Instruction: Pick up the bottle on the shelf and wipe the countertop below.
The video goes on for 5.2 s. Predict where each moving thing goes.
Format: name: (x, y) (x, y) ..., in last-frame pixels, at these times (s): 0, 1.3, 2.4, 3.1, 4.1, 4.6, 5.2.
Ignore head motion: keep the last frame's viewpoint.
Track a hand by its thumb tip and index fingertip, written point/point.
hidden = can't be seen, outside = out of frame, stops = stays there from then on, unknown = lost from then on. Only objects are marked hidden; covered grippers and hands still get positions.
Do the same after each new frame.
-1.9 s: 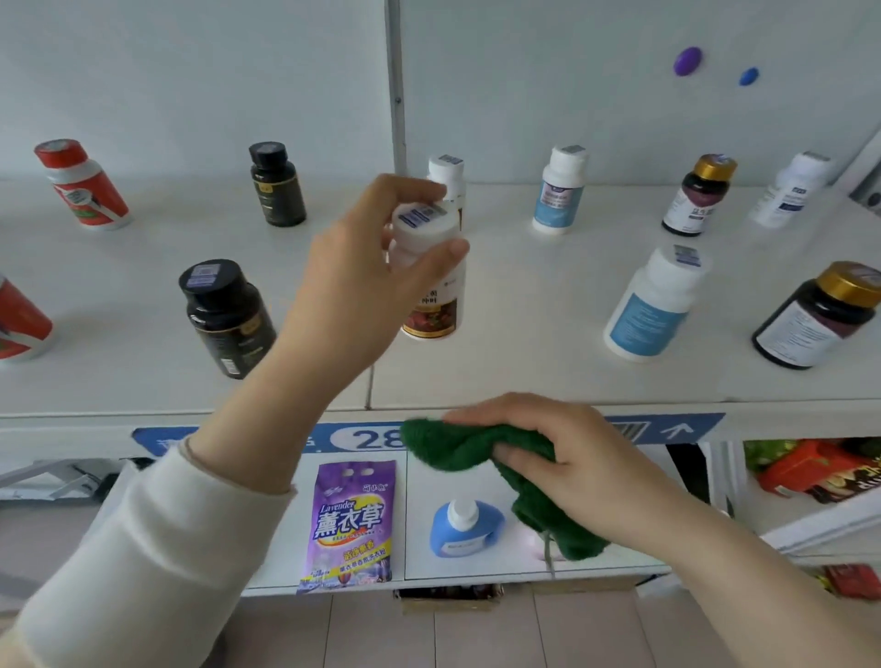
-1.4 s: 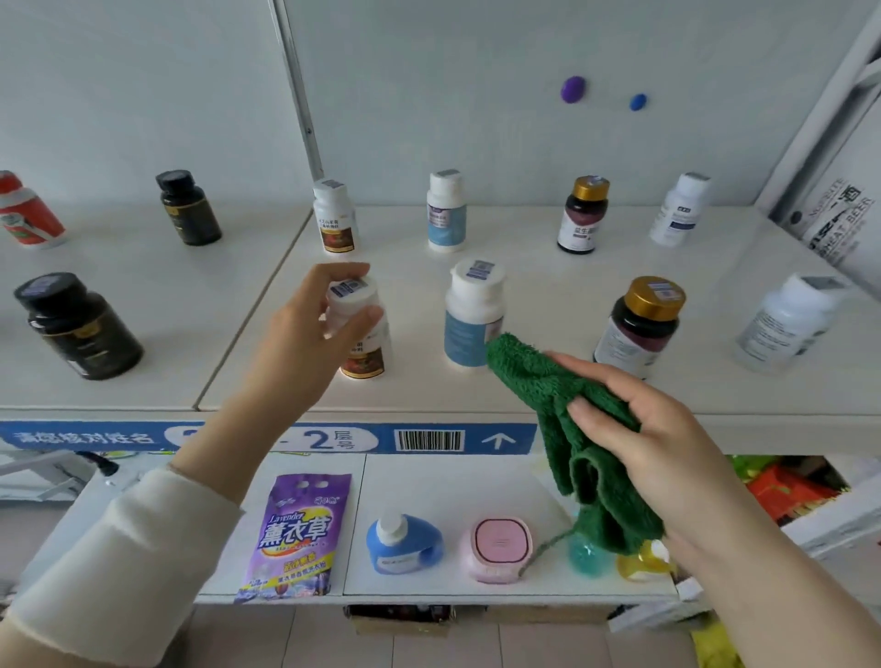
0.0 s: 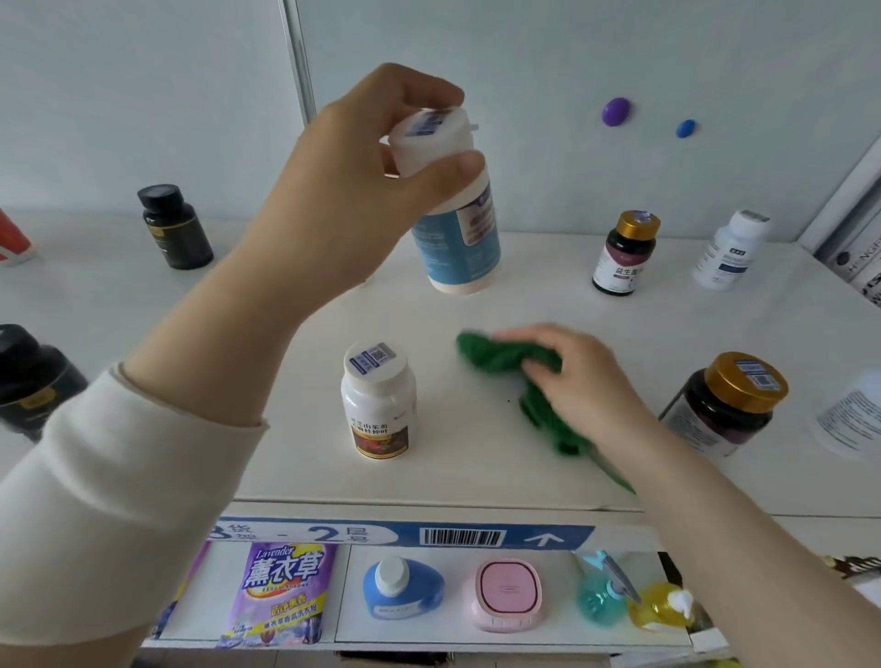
green cloth: (530, 383) (668, 613) (754, 389) (694, 405) outside outside outside
large white bottle with light blue label: (450, 207) (560, 382) (605, 386) stops
large dark bottle with gold cap: (723, 406) (723, 406) (670, 266) (649, 208) (766, 381) (753, 403) (753, 403)
large white bottle with navy stripe: (851, 417) (851, 417) (851, 417) (851, 417) (851, 417) (851, 417) outside
left hand: (474, 147)/(468, 92) (594, 354)/(592, 292) (747, 241)/(719, 196) (714, 175)/(694, 132) (830, 371)/(805, 314) outside outside
right hand: (526, 356)/(492, 325) (641, 554)/(603, 537) (778, 349)/(756, 303) (675, 378)/(646, 350) outside outside outside

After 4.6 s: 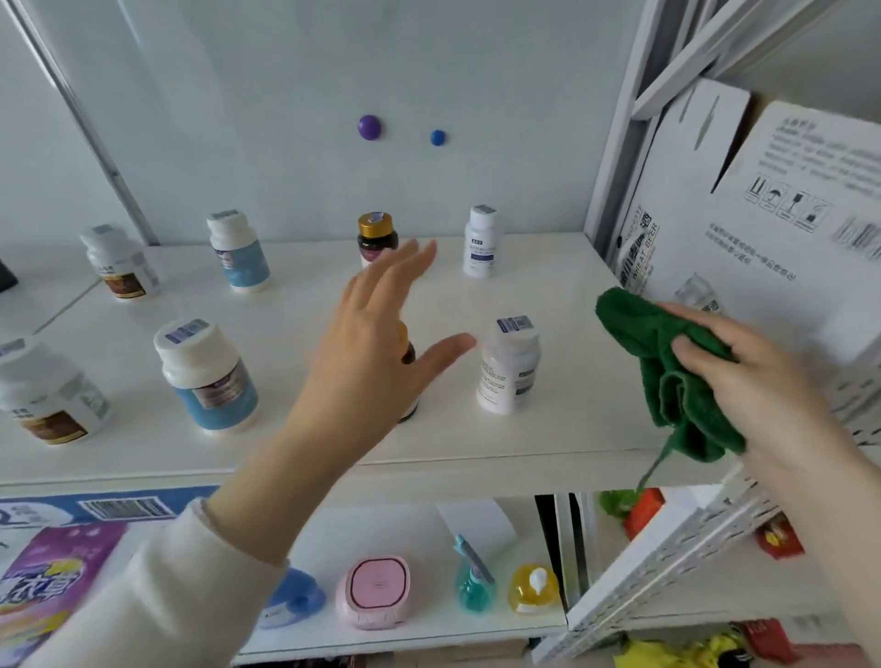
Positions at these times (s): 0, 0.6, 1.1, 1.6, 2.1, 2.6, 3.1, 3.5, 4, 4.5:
green cloth: (672, 372) (624, 304) (527, 408) (484, 349) (559, 364) (496, 467) (572, 354) (630, 367) (558, 327) (549, 257)
large white bottle with navy stripe: (508, 364) (478, 235) (470, 216) (435, 204) (441, 210) (462, 211) (485, 226) (511, 313) (524, 354) (524, 354)
left hand: (484, 334)/(440, 241) (508, 187)/(496, 159) (489, 164)/(479, 141) (456, 141)/(437, 120) (465, 147)/(443, 121) (493, 145)/(467, 117) (520, 171)/(502, 141) (547, 283)/(539, 248) (593, 327)/(577, 259) (506, 229)/(509, 211)
right hand: (663, 329)/(651, 295) (616, 287)/(612, 268) (522, 415)/(484, 380) (477, 345)/(451, 323) (544, 355)/(510, 326) (479, 457)/(440, 449) (563, 346)/(547, 317) (607, 338)/(582, 311) (543, 302)/(525, 284) (544, 243)/(539, 225)

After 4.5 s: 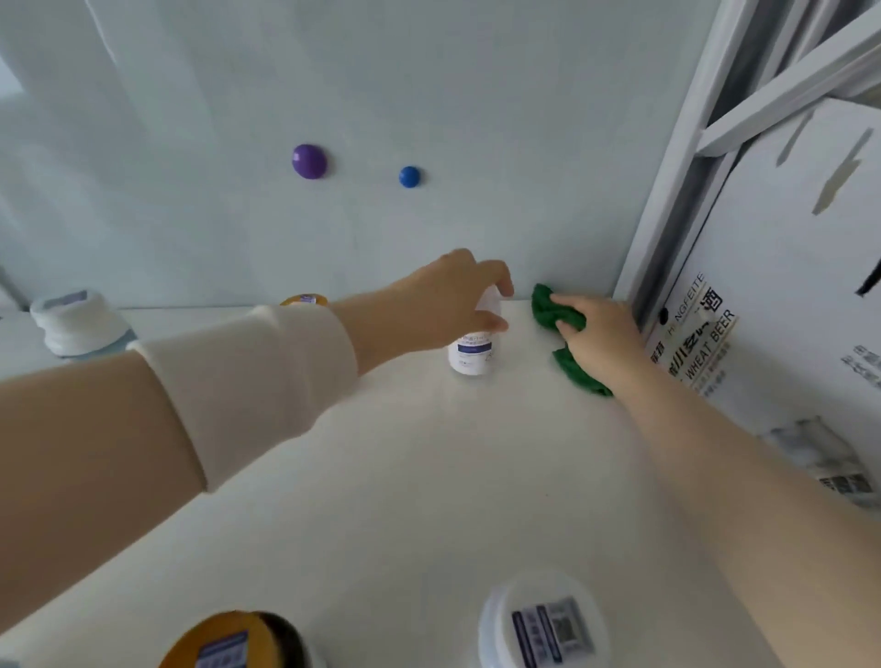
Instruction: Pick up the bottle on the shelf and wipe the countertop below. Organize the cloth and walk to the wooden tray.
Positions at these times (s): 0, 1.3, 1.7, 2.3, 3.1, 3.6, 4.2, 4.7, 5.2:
green cloth: (564, 337) (651, 533) (609, 403) (687, 636) outside outside hidden hidden hidden
small white bottle with navy stripe: (474, 335) (487, 323) (473, 330) (460, 281) (460, 281) (460, 281) hidden hidden hidden
left hand: (505, 318)/(509, 286) (517, 328)/(527, 282) (505, 342)/(516, 298) outside/(721, 550) unknown
right hand: (559, 319)/(551, 292) (620, 492)/(580, 481) (596, 391)/(563, 365) (669, 597)/(615, 574) outside outside unknown

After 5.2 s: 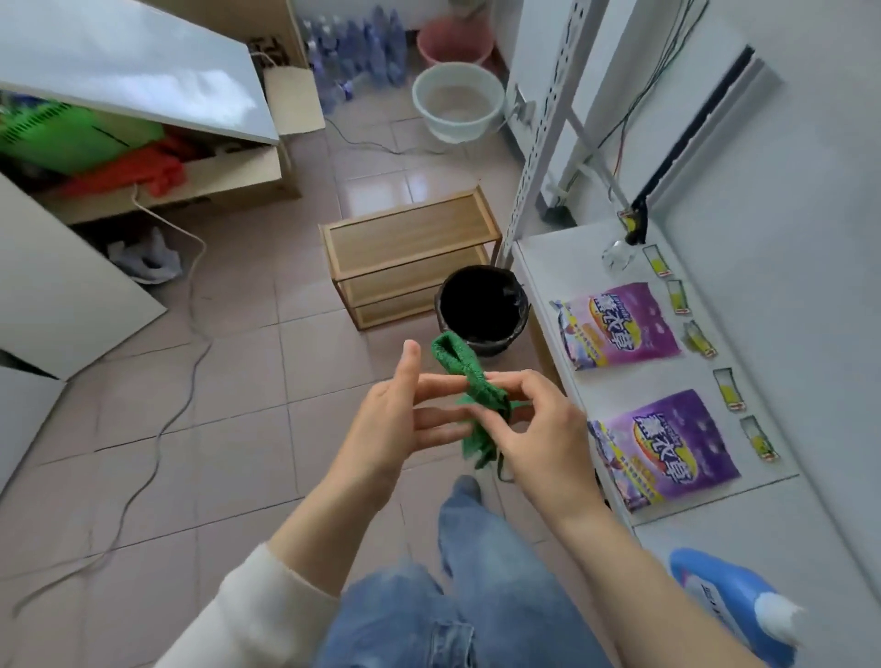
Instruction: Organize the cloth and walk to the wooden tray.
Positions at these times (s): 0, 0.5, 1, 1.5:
green cloth: (476, 397) (423, 212) (445, 159) (462, 225)
left hand: (418, 344)/(475, 384) (400, 222)/(404, 200) (429, 163)/(429, 163) (450, 229)/(448, 229)
right hand: (463, 406)/(478, 385) (449, 193)/(440, 182) (471, 155)/(464, 146) (480, 225)/(478, 223)

